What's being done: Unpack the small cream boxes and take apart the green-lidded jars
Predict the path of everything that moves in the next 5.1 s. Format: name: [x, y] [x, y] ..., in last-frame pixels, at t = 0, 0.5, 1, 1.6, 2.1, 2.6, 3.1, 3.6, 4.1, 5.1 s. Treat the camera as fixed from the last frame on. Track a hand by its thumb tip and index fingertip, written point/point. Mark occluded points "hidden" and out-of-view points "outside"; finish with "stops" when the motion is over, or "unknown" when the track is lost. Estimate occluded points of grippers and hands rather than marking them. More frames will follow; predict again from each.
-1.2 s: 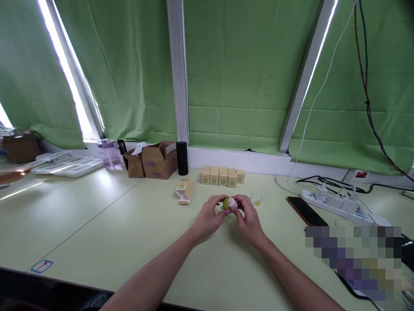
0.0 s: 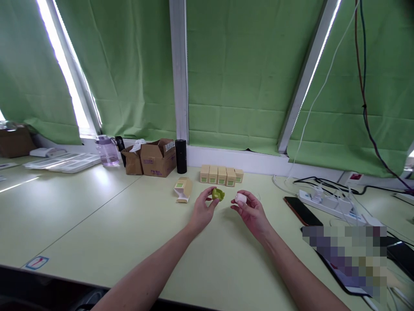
green jar lid: [218, 194] [218, 195] [218, 195] [220, 193] [227, 200] [228, 201] [228, 200] [227, 203] [228, 198] [224, 205]
small white jar insert: [241, 199] [245, 187] hidden hidden hidden hidden hidden [239, 195] stops
tiny yellow lid loop: hidden hidden hidden hidden [230, 203] [223, 199] [221, 200] [221, 202] [222, 200] hidden
left hand: [218, 199]/[216, 189] [217, 199]/[215, 189] [217, 199]/[215, 189] [222, 200]/[215, 190] [225, 200]/[227, 208] [220, 201]/[222, 194] [221, 202]/[223, 200] [221, 204]/[221, 204] [221, 206]/[221, 192] [222, 208]/[226, 198]
right hand: [239, 202]/[239, 194] [246, 192]/[245, 180] [245, 201]/[235, 190] [230, 206]/[226, 192] [226, 206]/[228, 195] [226, 206]/[227, 194] [226, 208]/[227, 194] [226, 210]/[225, 196] [228, 203]/[225, 191] [232, 206]/[224, 202]

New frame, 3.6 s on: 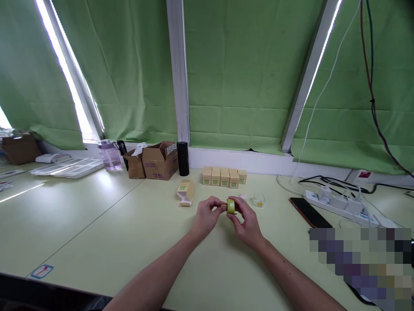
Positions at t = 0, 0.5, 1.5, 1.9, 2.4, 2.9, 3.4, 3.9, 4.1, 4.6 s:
green jar lid: [231, 206] [232, 202] [229, 208] [230, 210] [230, 209] [230, 207] [229, 208] [221, 199] [216, 194] [212, 191]
tiny yellow lid loop: [225, 206] [226, 203] hidden hidden hidden hidden [231, 208] [238, 200] [240, 198] [234, 198]
left hand: [225, 207]/[225, 208] [225, 209]/[224, 195] [226, 212]/[230, 201] [226, 213]/[233, 203] [226, 211]/[232, 202] [226, 211]/[231, 200] [226, 210]/[229, 199] [219, 205]/[219, 192] [214, 201]/[211, 187] [212, 194]/[210, 195]
right hand: [230, 214]/[229, 200] [232, 206]/[229, 194] [237, 209]/[228, 205] [236, 209]/[228, 210] [236, 207]/[232, 213] [236, 208]/[233, 214] [236, 208]/[232, 214] [242, 203]/[238, 206] [244, 196]/[239, 199] [230, 196]/[227, 200]

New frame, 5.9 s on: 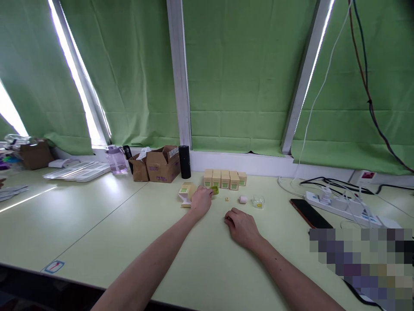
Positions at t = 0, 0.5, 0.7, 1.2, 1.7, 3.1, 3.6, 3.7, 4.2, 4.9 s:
small cream box: [243, 179] [243, 179] [243, 179] [243, 179] [242, 179] [228, 217] [228, 216] [228, 216] [229, 214] [226, 208]
left hand: [213, 194]/[213, 200] [208, 200]/[213, 196] [208, 204]/[215, 202] [211, 217]/[218, 216] [211, 218]/[217, 219] [218, 217]/[225, 209] [212, 215]/[220, 215] [212, 215]/[219, 215] [213, 223]/[218, 206] [220, 215]/[223, 203]
right hand: [230, 220]/[227, 222] [230, 220]/[227, 222] [230, 220]/[227, 222] [246, 182]/[242, 178] [247, 180]/[242, 171] [238, 226]/[235, 204] [242, 217]/[239, 208] [242, 216]/[238, 207] [244, 216]/[239, 204] [241, 211]/[241, 202]

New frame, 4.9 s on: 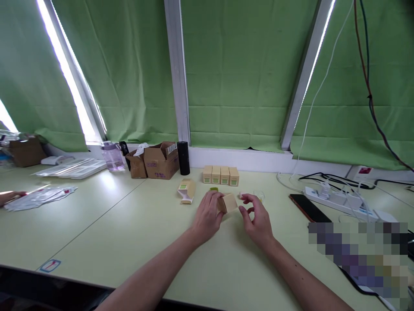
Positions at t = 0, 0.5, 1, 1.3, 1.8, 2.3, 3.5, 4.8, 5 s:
small cream box: [227, 204] [231, 205] [233, 208] [235, 211] [233, 211] [232, 208] [228, 206] [228, 206] [227, 202]
green-lidded clear jar: hidden hidden hidden hidden hidden hidden [230, 207] [240, 206] [245, 205]
left hand: [221, 211]/[224, 198] [226, 210]/[231, 206] [227, 214]/[233, 206] [229, 217]/[235, 209] [224, 218]/[232, 206] [224, 216]/[230, 206] [221, 216]/[227, 195] [223, 215]/[230, 195] [221, 211]/[225, 190]
right hand: [242, 207]/[242, 197] [238, 215]/[239, 197] [239, 216]/[236, 196] [237, 219]/[235, 200] [242, 212]/[240, 199] [255, 203]/[248, 193] [239, 213]/[231, 206] [244, 200]/[244, 204] [249, 197]/[248, 202]

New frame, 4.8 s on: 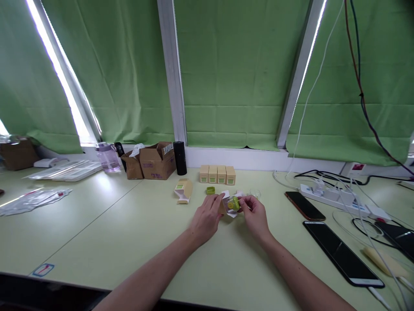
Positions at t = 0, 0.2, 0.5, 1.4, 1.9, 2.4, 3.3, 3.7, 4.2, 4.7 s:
small cream box: [224, 205] [223, 201] [215, 192] [216, 195] [225, 202] [232, 196] stops
green-lidded clear jar: [234, 205] [239, 204] [242, 203] [237, 211] [235, 215] stops
left hand: [219, 214]/[225, 194] [217, 210]/[221, 190] [213, 201]/[208, 181] [208, 194]/[214, 189] [216, 199]/[220, 191] [225, 212]/[226, 193] stops
right hand: [239, 199]/[239, 203] [245, 196]/[243, 200] [246, 194]/[245, 198] [235, 205]/[233, 200] [232, 206]/[230, 203] [238, 200]/[237, 199] [233, 204]/[233, 201] stops

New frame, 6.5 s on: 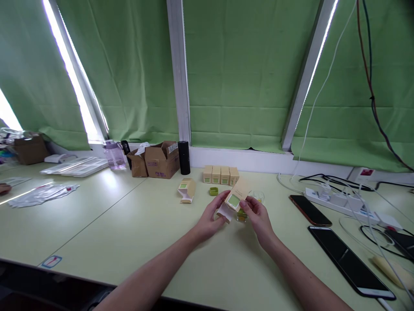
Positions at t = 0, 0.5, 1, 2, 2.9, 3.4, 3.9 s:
small cream box: [237, 196] [236, 198] [235, 196] [237, 201] [233, 196] [228, 202] [200, 177]
left hand: [229, 217]/[230, 192] [225, 207]/[231, 195] [228, 211]/[230, 194] [226, 211]/[228, 196] [220, 201]/[220, 199] [213, 205]/[215, 207] [195, 181]/[193, 181]

